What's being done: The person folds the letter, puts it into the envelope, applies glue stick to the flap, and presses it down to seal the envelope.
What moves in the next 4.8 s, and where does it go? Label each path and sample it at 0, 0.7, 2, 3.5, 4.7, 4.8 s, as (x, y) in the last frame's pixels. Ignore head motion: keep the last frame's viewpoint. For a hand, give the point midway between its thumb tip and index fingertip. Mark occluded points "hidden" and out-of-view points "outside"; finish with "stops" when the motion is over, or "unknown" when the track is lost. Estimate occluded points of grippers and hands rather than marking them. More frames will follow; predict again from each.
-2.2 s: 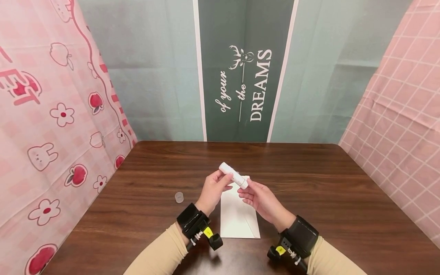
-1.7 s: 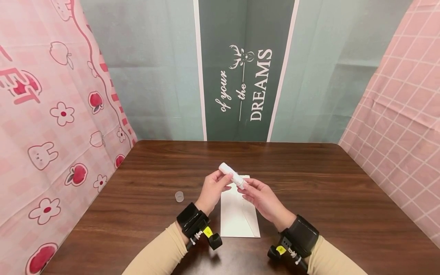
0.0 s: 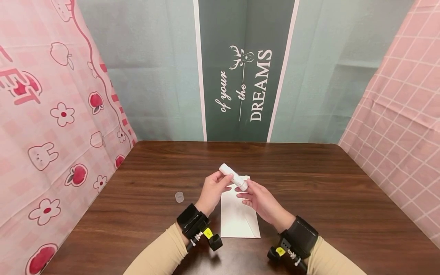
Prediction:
translucent glue stick cap: (179, 197) (179, 197) (179, 197) hidden (195, 184) (198, 183)
left hand: (237, 175) (238, 176) (236, 176) (205, 189) (203, 185) (206, 185)

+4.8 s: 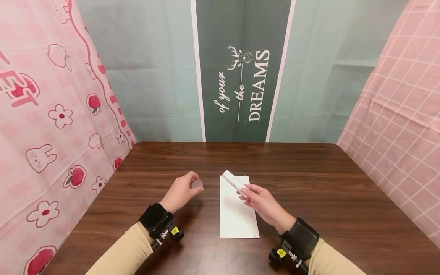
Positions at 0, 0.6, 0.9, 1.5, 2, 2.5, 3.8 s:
white glue stick: (236, 183) (234, 187) (233, 187) (231, 191) (232, 191) (231, 191) (174, 188)
translucent glue stick cap: (197, 183) (216, 180) (215, 179) (215, 178) (216, 181) (220, 182) (171, 179)
left hand: (205, 186) (225, 183) (223, 183) (225, 178) (226, 185) (230, 185) (177, 182)
right hand: (245, 192) (243, 195) (243, 196) (241, 199) (241, 196) (240, 197) (234, 210)

